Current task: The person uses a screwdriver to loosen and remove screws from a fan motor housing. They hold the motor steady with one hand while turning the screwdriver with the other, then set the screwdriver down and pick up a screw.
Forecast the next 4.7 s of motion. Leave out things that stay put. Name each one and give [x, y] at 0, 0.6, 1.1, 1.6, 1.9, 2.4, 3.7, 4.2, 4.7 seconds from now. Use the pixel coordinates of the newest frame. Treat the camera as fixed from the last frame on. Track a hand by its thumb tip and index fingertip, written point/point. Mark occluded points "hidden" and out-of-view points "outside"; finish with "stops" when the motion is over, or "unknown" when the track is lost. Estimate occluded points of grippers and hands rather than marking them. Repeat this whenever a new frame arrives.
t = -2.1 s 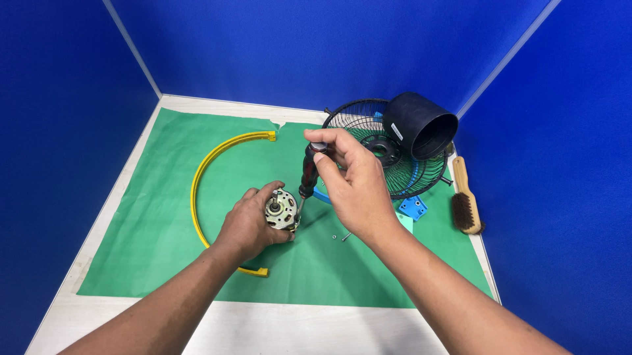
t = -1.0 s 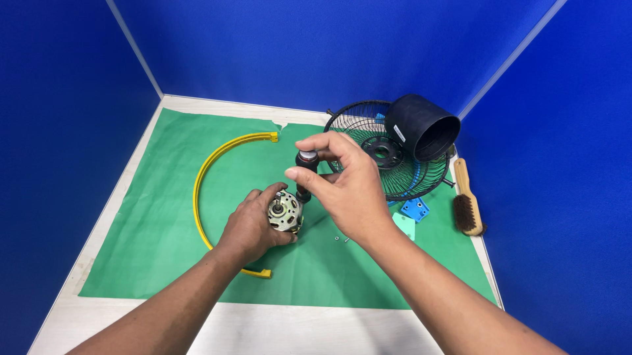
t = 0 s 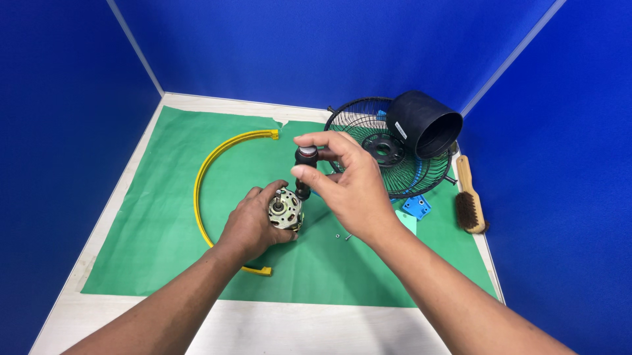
metal fan motor: [284, 210] [284, 210] [284, 210] [283, 212] [284, 214] [266, 209] [270, 211] stops
left hand: [293, 242]/[283, 183] [292, 242]/[283, 183] [291, 242]/[283, 183] [290, 244]/[282, 184] [292, 244]/[279, 184] [279, 238]/[259, 188] [279, 242]/[263, 194] stops
right hand: [304, 168]/[300, 143] [304, 171]/[300, 144] [312, 164]/[308, 140] [310, 165]/[308, 140] [301, 167]/[302, 137] [289, 169]/[287, 142] [300, 175]/[291, 143] [298, 174]/[295, 152] [305, 169]/[297, 147]

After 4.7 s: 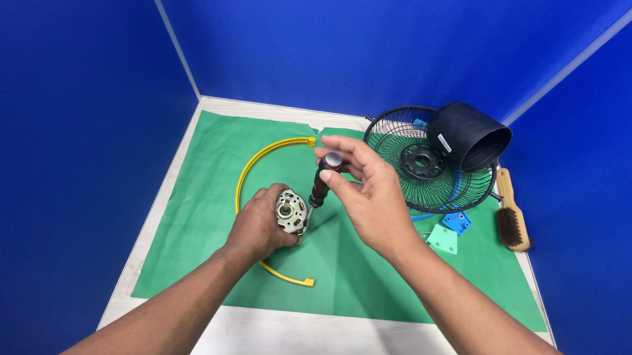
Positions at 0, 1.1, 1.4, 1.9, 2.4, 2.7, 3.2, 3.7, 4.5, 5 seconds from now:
dark-handled screwdriver: [320, 190] [313, 193] [315, 191] [320, 188] [319, 195] [314, 191] [319, 189] [317, 195] [332, 187] [343, 179]
left hand: [297, 245]/[286, 194] [298, 243]/[287, 192] [297, 242]/[286, 192] [295, 246]/[286, 193] [295, 247]/[288, 194] [296, 244]/[288, 196] [296, 245]/[289, 196] [297, 247]/[289, 195] [293, 249]/[286, 193] [305, 240]/[287, 178]
right hand: [324, 176]/[318, 154] [311, 179]/[302, 152] [309, 176]/[302, 153] [323, 166]/[316, 144] [318, 176]/[318, 157] [314, 175]/[310, 154] [321, 171]/[311, 146] [315, 177]/[316, 153] [336, 167]/[340, 142] [352, 161]/[358, 139]

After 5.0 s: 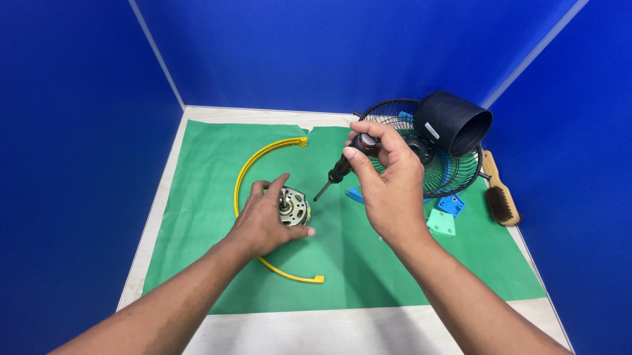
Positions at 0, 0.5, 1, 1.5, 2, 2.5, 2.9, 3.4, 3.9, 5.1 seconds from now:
dark-handled screwdriver: [341, 170] [335, 177] [325, 183] [331, 182] [327, 190] [328, 194] [329, 190] [333, 188] [329, 186] [326, 182]
left hand: [306, 236]/[282, 176] [297, 233]/[291, 184] [299, 239]/[301, 185] stops
right hand: [348, 151]/[353, 129] [339, 162]/[343, 139] [321, 170]/[321, 140] [334, 169]/[332, 138] [327, 183]/[322, 153] [329, 189]/[315, 159] [324, 181]/[318, 150] [328, 182]/[332, 143] [323, 182]/[322, 148] [323, 171]/[322, 136]

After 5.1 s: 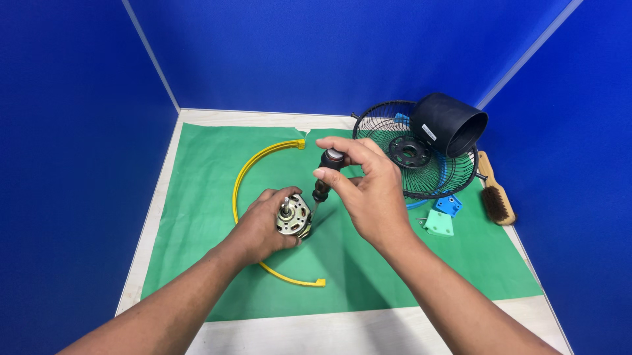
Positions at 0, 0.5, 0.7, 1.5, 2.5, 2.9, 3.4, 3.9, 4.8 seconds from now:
right hand: [320, 174]/[319, 140] [320, 170]/[316, 136] [316, 173]/[315, 143] [322, 174]/[316, 142] [326, 173]/[327, 147] [326, 176]/[324, 153] [328, 166]/[330, 143] [321, 171]/[323, 151] [327, 171]/[325, 149]

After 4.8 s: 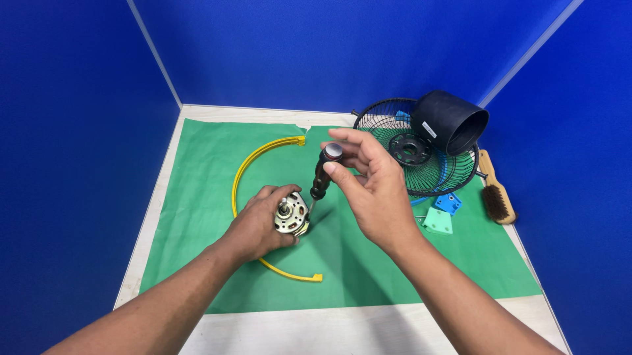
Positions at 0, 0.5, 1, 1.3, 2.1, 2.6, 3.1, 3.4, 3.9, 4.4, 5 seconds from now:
dark-handled screwdriver: [321, 181] [323, 186] [323, 190] [329, 196] [342, 176] [343, 185] [341, 188] [334, 191] [327, 188] [330, 191] [333, 190]
left hand: [297, 245]/[299, 187] [304, 236]/[299, 190] [304, 240]/[295, 190] [302, 240]/[289, 183] [307, 233]/[292, 188] [302, 240]/[293, 190] stops
right hand: [328, 166]/[326, 144] [328, 170]/[325, 150] [325, 174]/[324, 149] [324, 183]/[321, 153] [342, 158]/[351, 143] [343, 166]/[351, 150] [339, 172]/[345, 155] [327, 177]/[331, 154] [320, 183]/[323, 141] [328, 184]/[332, 163] [332, 186]/[328, 156]

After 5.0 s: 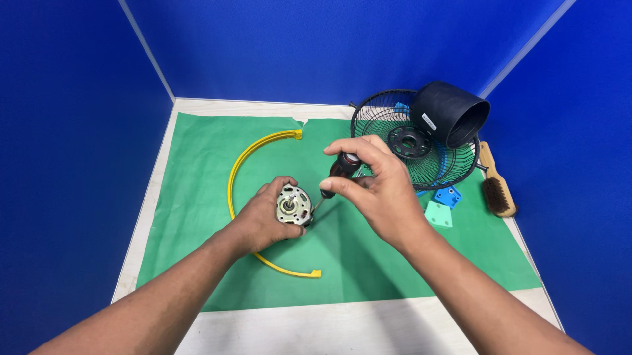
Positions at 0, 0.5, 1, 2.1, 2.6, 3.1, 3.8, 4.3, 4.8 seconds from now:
right hand: [331, 181]/[327, 151] [336, 173]/[335, 133] [335, 168]/[330, 132] [323, 169]/[326, 135] [331, 166]/[334, 133] [327, 167]/[336, 140] [324, 160]/[330, 139] [328, 158]/[330, 144] [331, 158]/[333, 142]

